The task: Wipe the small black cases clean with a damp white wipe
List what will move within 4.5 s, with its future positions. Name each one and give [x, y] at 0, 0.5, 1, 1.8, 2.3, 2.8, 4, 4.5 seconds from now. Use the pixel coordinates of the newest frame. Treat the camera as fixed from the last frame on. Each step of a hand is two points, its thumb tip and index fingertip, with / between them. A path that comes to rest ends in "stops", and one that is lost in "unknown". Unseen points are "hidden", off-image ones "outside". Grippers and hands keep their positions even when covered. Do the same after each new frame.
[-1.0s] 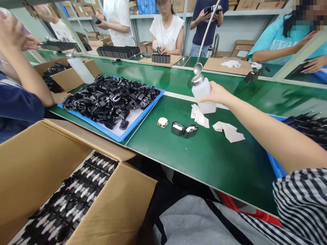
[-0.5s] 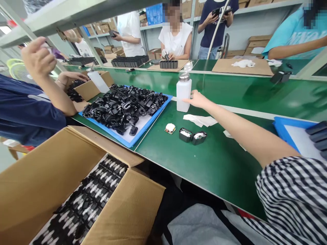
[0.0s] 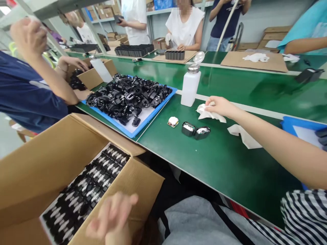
white wipe: [209, 113] [187, 117] [202, 126] [209, 127] [220, 146] [222, 133] stops
small black case: [202, 133] [202, 133] [202, 133] [209, 138] [201, 143] [194, 148] [190, 150] [200, 152]
black plastic case insert: hidden hidden hidden hidden hidden hidden [194, 143] [206, 144]
right hand: [204, 110]/[204, 108] [181, 123]/[179, 126] [201, 125]/[201, 127] [211, 128]/[205, 129] [219, 148]/[211, 147] [202, 120]/[199, 111] [198, 144]/[193, 139] [205, 147]/[202, 144]

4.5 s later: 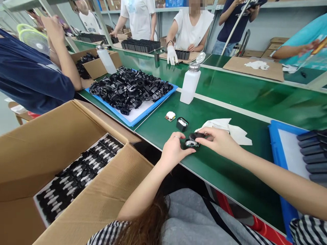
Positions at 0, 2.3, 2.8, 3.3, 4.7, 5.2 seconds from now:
small black case: [192, 144] [196, 144] [200, 124] [188, 109] stops
black plastic case insert: [197, 136] [196, 141] [202, 119] [189, 106] stops
black plastic case insert: hidden hidden hidden [152, 96] [184, 120] [185, 120]
left hand: [194, 150]/[186, 138] [192, 152]/[186, 150] [140, 109]/[140, 106] [156, 102]/[154, 96] [182, 126]/[181, 120] [181, 126]/[180, 121]

